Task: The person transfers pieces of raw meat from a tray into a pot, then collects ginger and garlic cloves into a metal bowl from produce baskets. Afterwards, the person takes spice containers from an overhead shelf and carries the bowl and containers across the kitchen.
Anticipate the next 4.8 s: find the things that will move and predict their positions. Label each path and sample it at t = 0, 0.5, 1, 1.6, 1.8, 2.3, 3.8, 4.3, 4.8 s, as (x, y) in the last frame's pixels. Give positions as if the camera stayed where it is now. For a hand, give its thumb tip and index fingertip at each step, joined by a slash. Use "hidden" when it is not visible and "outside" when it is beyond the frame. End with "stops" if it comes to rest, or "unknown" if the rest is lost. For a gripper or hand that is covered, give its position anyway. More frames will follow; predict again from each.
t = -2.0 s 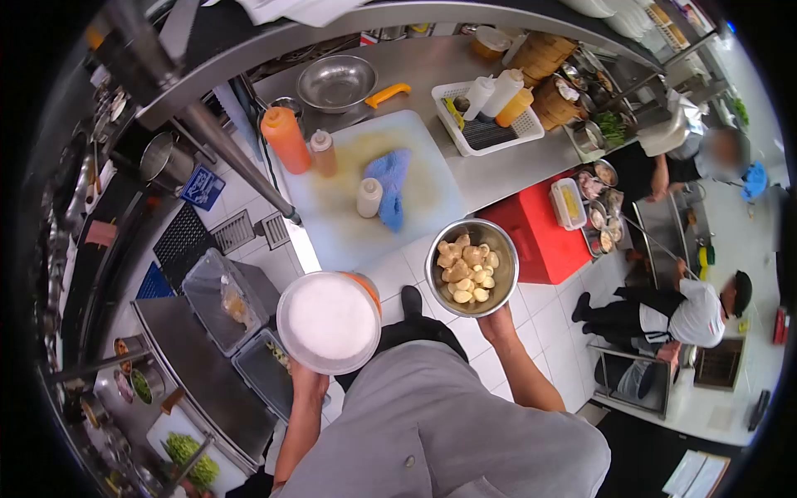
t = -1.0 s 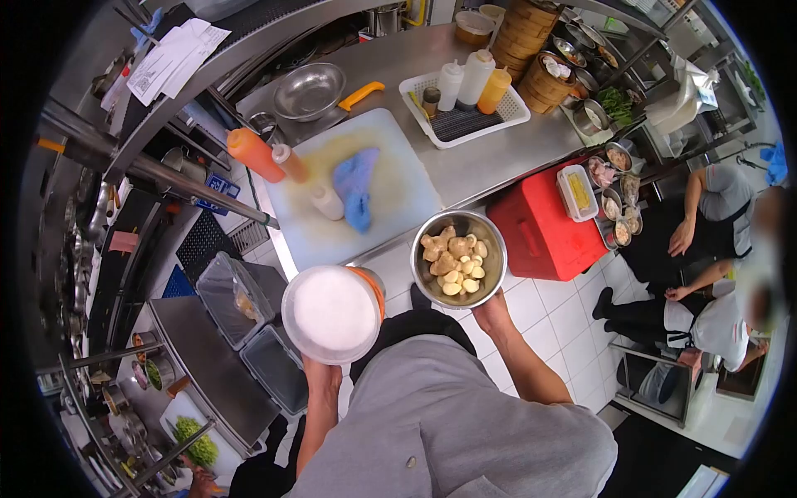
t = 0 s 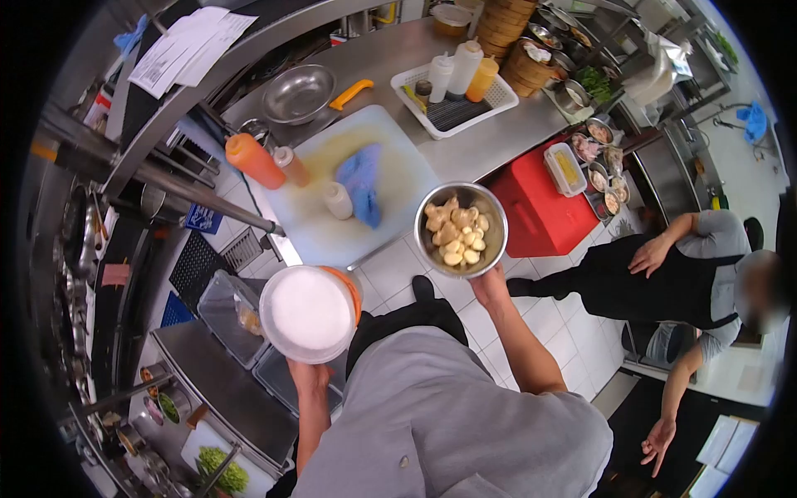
steel bowl of ginger and garlic: (461, 229) (478, 157) (457, 129) (411, 111) (363, 118) (372, 121) stops
stacked plastic tubs with white powder and orange lid: (310, 314) (292, 326) (286, 325) (255, 349) (246, 353) (241, 358) (170, 146) (172, 91) (202, 43)
clear plastic tub of dark spice: hidden hidden (452, 172) (446, 154) (444, 147) (447, 145) hidden (215, 188) (237, 56)
left hand: (301, 335)/(298, 324) (289, 347)/(289, 336) (280, 350)/(281, 340) (248, 372)/(249, 361) (244, 376)/(244, 364) (240, 380)/(243, 369) (161, 163)/(164, 158) (160, 98)/(167, 98) (192, 46)/(199, 48)
right hand: (478, 250)/(473, 238) (492, 183)/(484, 180) (474, 164)/(474, 168) (430, 131)/(433, 132) (386, 131)/(390, 132) (450, 161)/(451, 172) (316, 332)/(320, 331) (216, 192)/(218, 193) (233, 64)/(232, 66)

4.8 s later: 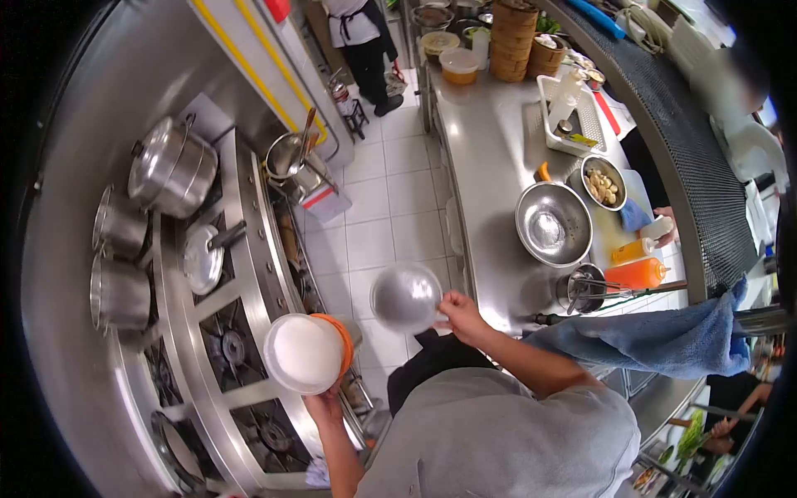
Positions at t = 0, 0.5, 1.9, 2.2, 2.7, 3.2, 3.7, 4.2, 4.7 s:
stacked plastic tubs with white powder and orange lid: (308, 354) (342, 196) (465, 74) (465, 74) (465, 74) (465, 74) (465, 74) (465, 74) hidden
clear plastic tub of dark spice: (407, 299) (449, 164) (505, 95) (505, 95) (505, 95) (505, 95) (505, 95) (505, 95) hidden
long blue towel: (654, 339) (654, 339) (654, 339) (647, 359) (646, 333) (635, 294) (555, 287) (592, 328) hidden
left hand: (303, 374)/(307, 362) (323, 213)/(327, 203) (436, 74)/(437, 82) (448, 151)/(448, 152) (522, 396)/(536, 385) (614, 372)/(609, 362) (545, 363)/(538, 351) (571, 401)/(563, 383) (638, 360)/(632, 346)
right hand: (438, 305)/(444, 307) (457, 183)/(461, 188) (593, 296)/(603, 334) (565, 348)/(580, 365) (483, 373)/(506, 376) (486, 454)/(492, 455) (514, 460)/(514, 458) (578, 439)/(577, 436) (634, 391)/(632, 388)

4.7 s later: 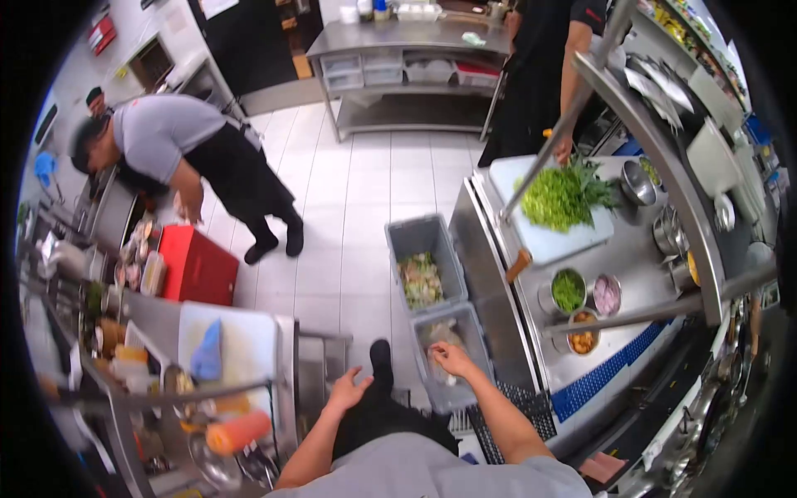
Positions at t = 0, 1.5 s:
left hand: (371, 379)/(357, 370) (316, 98)/(310, 104)
right hand: (433, 353)/(432, 347) (385, 73)/(387, 73)

